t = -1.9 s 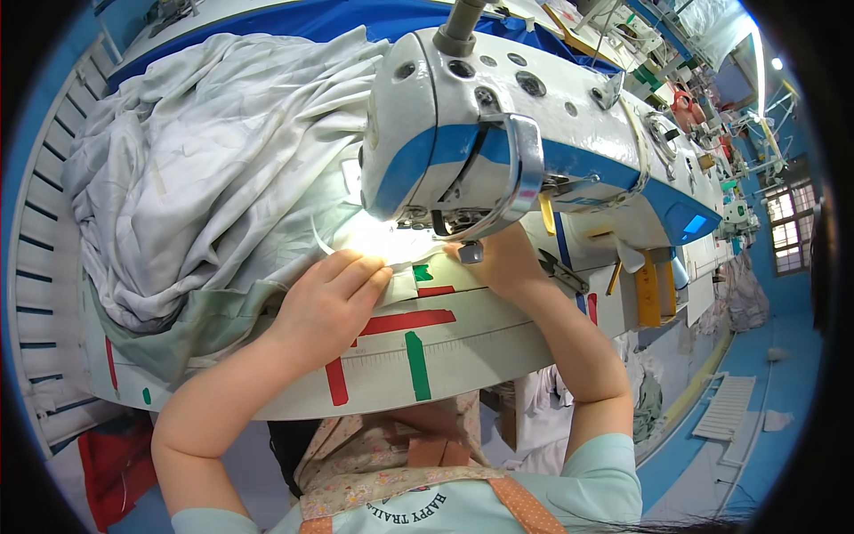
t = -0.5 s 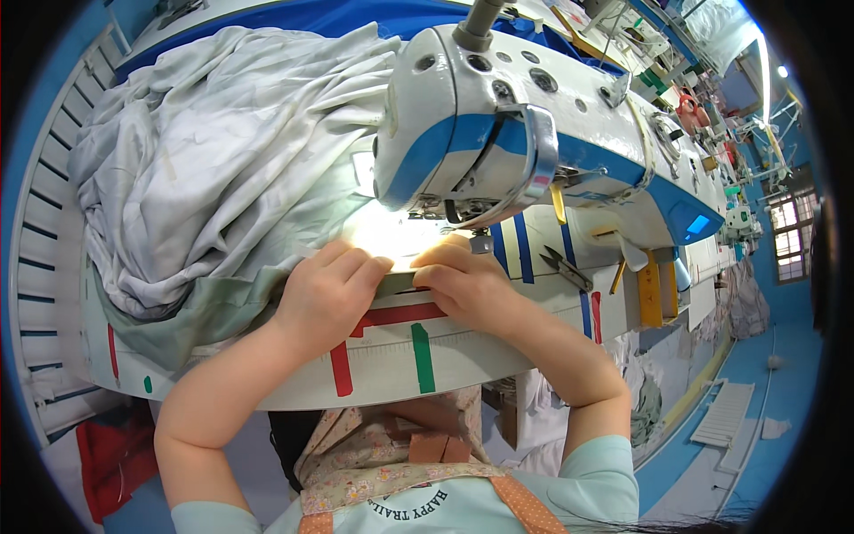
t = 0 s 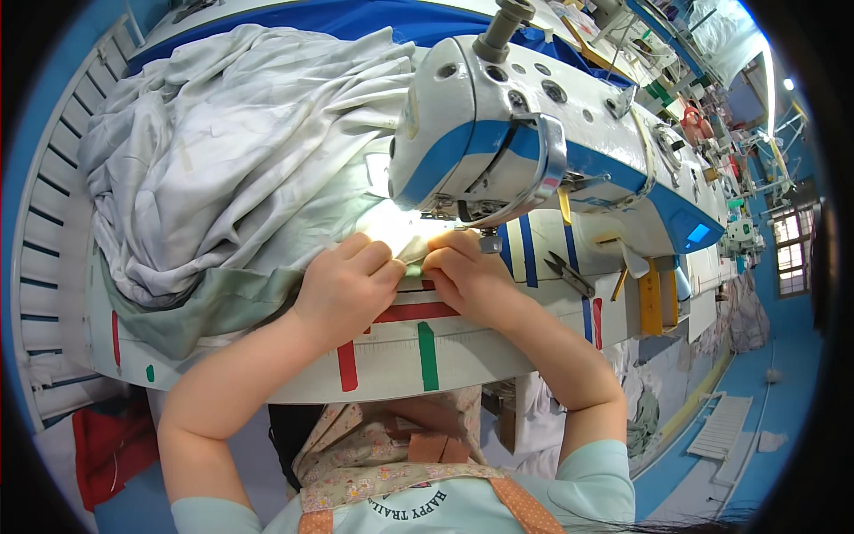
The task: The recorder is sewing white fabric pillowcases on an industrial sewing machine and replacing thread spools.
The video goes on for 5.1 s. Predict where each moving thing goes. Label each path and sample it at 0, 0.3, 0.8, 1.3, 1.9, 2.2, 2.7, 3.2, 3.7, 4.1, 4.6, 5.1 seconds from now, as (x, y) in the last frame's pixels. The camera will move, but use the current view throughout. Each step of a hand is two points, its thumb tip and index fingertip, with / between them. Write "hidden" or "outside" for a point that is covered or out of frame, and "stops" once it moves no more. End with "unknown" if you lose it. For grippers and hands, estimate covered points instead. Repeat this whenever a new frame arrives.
left hand: (389, 287)/(392, 276) (389, 281)/(391, 273) (391, 281)/(392, 275) (385, 291)/(386, 287) (386, 291)/(385, 288) (387, 292)/(386, 289) (383, 291)/(386, 286) (382, 295)/(387, 287) (383, 284)/(391, 280) (382, 281)/(385, 279) (369, 263)/(373, 258) (339, 278)/(358, 259)
right hand: (434, 280)/(427, 266) (431, 276)/(420, 265) (433, 283)/(425, 276) (421, 250)/(421, 239) (422, 242)/(426, 243) (423, 240)/(431, 236) (438, 277)/(433, 262) (439, 286)/(431, 278) (435, 291)/(423, 282) (436, 291)/(425, 283) (435, 292)/(425, 285) (436, 299)/(426, 282)

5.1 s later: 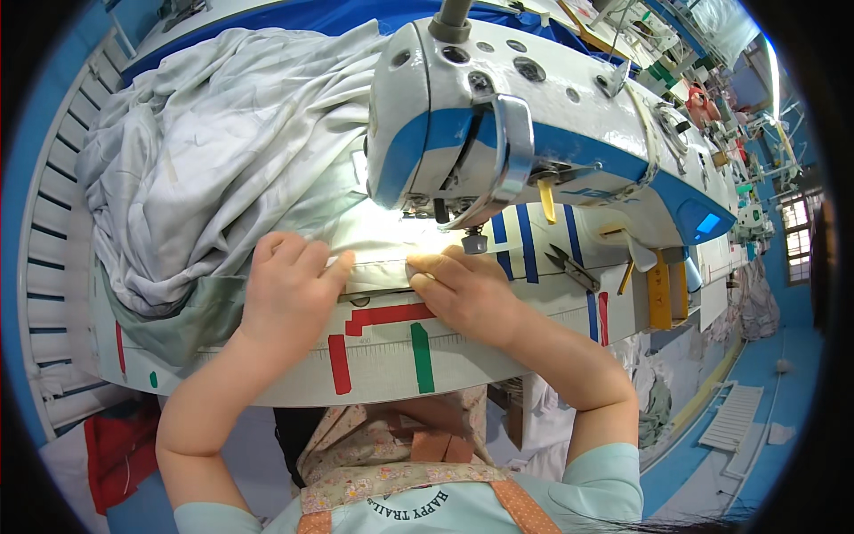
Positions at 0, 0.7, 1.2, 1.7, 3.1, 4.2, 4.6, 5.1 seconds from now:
left hand: (329, 280)/(347, 259) (375, 297)/(394, 266) (374, 297)/(392, 263) (377, 294)/(394, 262) (373, 284)/(394, 254) (371, 277)/(395, 245) stops
right hand: (432, 297)/(421, 280) (430, 292)/(421, 282) (428, 298)/(427, 257) (438, 295)/(462, 268) (428, 287)/(409, 251) (428, 285)/(416, 248) stops

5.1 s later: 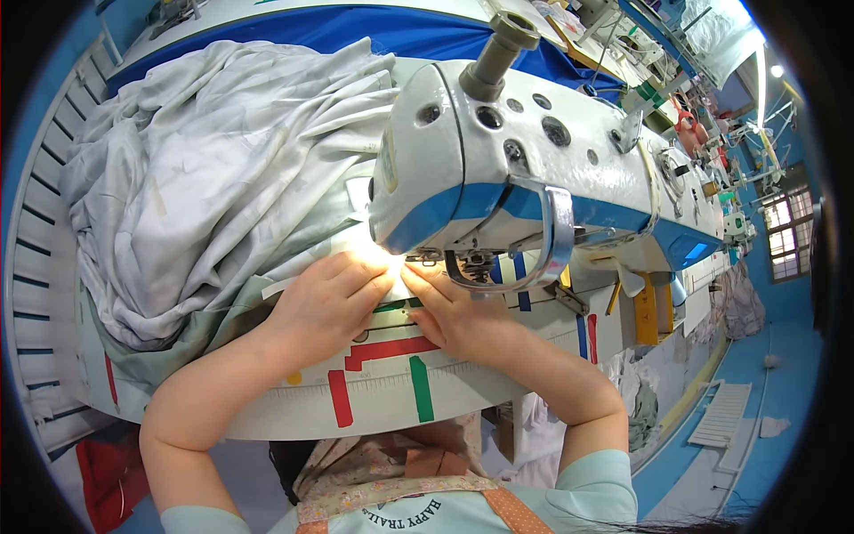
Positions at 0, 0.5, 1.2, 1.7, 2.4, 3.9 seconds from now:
white and pale green fabric pillowcase: (224, 204) (229, 205) (221, 205) (225, 204) (225, 209) (236, 274)
left hand: (367, 307)/(389, 278) (364, 303)/(386, 279) (363, 291)/(382, 270) (364, 290)/(385, 271) (373, 286)/(390, 260) (368, 459)/(381, 441)
right hand: (423, 314)/(410, 277) (423, 314)/(414, 274) (437, 277)/(430, 254) (447, 268)/(443, 239) (440, 261)/(442, 239) (398, 417)/(382, 406)

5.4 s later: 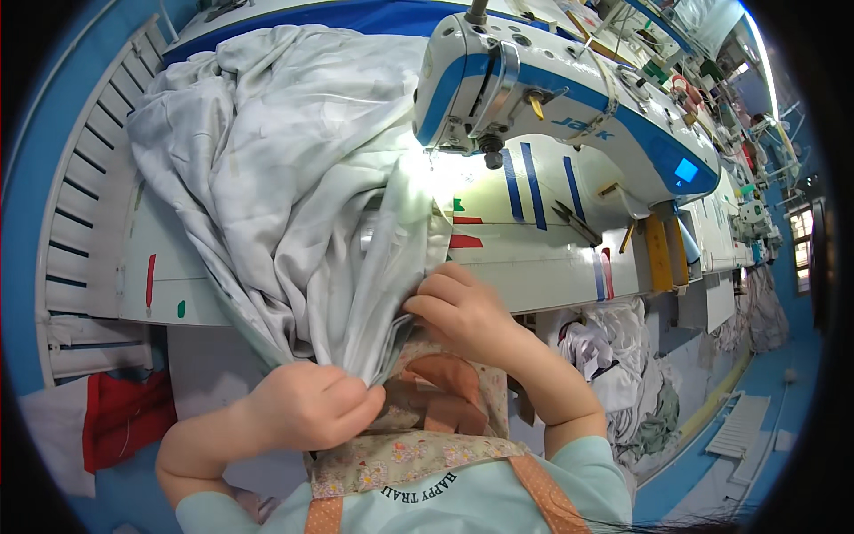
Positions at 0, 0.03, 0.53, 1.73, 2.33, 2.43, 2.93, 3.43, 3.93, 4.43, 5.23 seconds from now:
white and pale green fabric pillowcase: (300, 190) (302, 191) (308, 177) (324, 162) (317, 159) (310, 162) (299, 168) (295, 168) (304, 177) (311, 162) (320, 142)
left hand: (348, 410)/(370, 395) (352, 414)/(375, 400) (342, 271)/(357, 247) (402, 214)/(425, 199) (308, 150)/(308, 130) (278, 146)/(276, 129) (313, 296)/(319, 267) (352, 295)/(349, 287) (414, 365)/(420, 355) (397, 301)/(405, 284) (413, 277)/(425, 243)
right hand: (430, 319)/(414, 304) (433, 321)/(419, 307) (450, 317)/(442, 310) (462, 300)/(449, 285) (459, 270)/(455, 262) (457, 270)/(452, 262) (449, 267)/(433, 255) (426, 284)/(416, 271) (433, 348)/(430, 326) (450, 336)/(449, 327) (457, 280)/(448, 267)

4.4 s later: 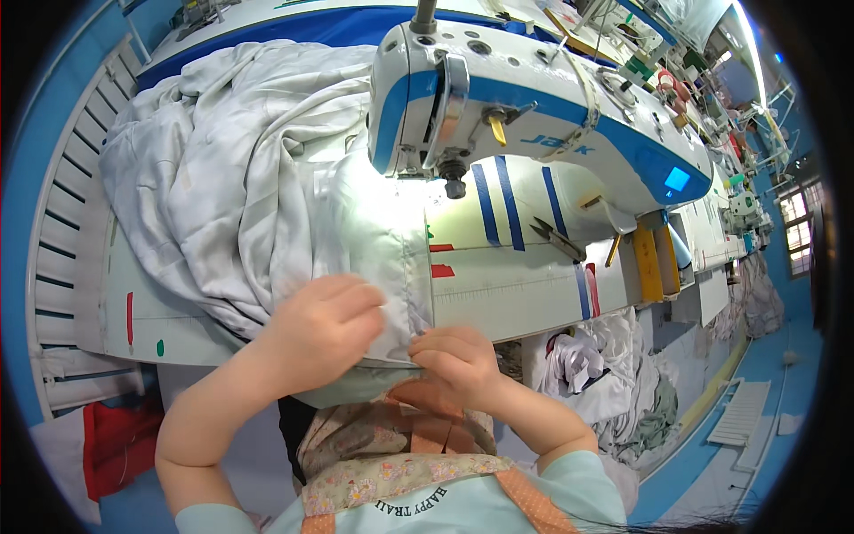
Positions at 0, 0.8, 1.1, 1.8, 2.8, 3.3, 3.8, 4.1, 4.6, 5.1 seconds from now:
white and pale green fabric pillowcase: (267, 198) (278, 173) (274, 172) (268, 178) (264, 155) (264, 155) (262, 155) (263, 153) (263, 159) (258, 149)
left hand: (364, 338)/(370, 320) (381, 310)/(392, 274) (366, 310)/(364, 280) (362, 317)/(381, 295) (360, 260)/(386, 231) (361, 254)/(384, 225) (363, 243)/(377, 221) (365, 240)/(378, 220) (377, 269)/(382, 247) (358, 227)/(371, 213)
right hand: (424, 366)/(422, 359) (428, 309)/(417, 297) (423, 288)/(414, 276) (424, 318)/(414, 304) (432, 271)/(414, 255) (430, 264)/(411, 249) (431, 254)/(416, 241) (437, 251)/(416, 234) (441, 217)/(439, 211) (445, 232)/(448, 210)

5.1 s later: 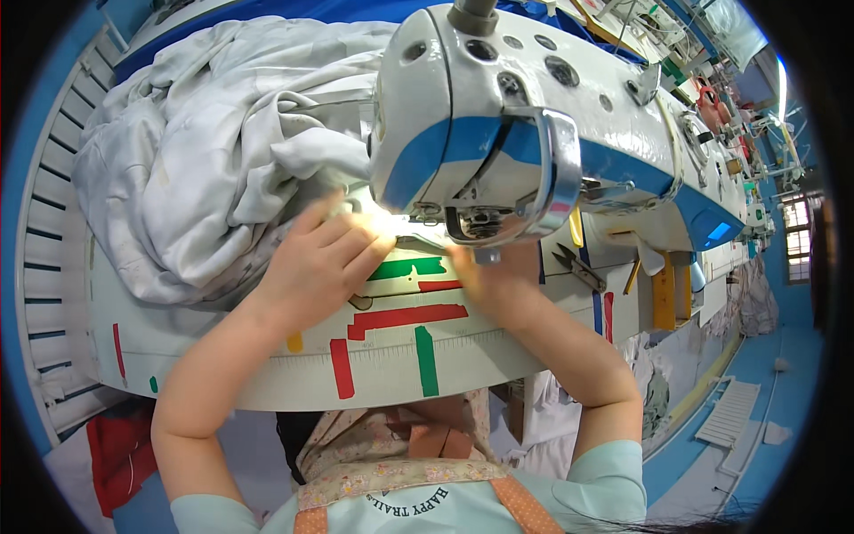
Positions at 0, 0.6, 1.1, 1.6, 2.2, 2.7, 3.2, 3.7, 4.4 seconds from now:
white and pale green fabric pillowcase: (233, 160) (228, 160) (229, 159) (227, 157) (227, 156) (231, 153) (224, 159) (198, 133) (166, 287)
left hand: (358, 255)/(374, 240) (363, 256)/(386, 239) (365, 259)/(389, 240) (365, 250)/(390, 230) (363, 228)/(381, 218) (367, 229)/(389, 218) (370, 226)/(386, 216) (218, 197)/(220, 194) (300, 425)/(283, 401)
right hand: (458, 253)/(463, 229) (444, 257)/(434, 234) (446, 255)/(436, 245) (431, 259)/(452, 242) (491, 209)/(492, 190) (479, 213)/(476, 189) (465, 221)/(468, 195) (479, 233)/(477, 213) (370, 387)/(338, 376)

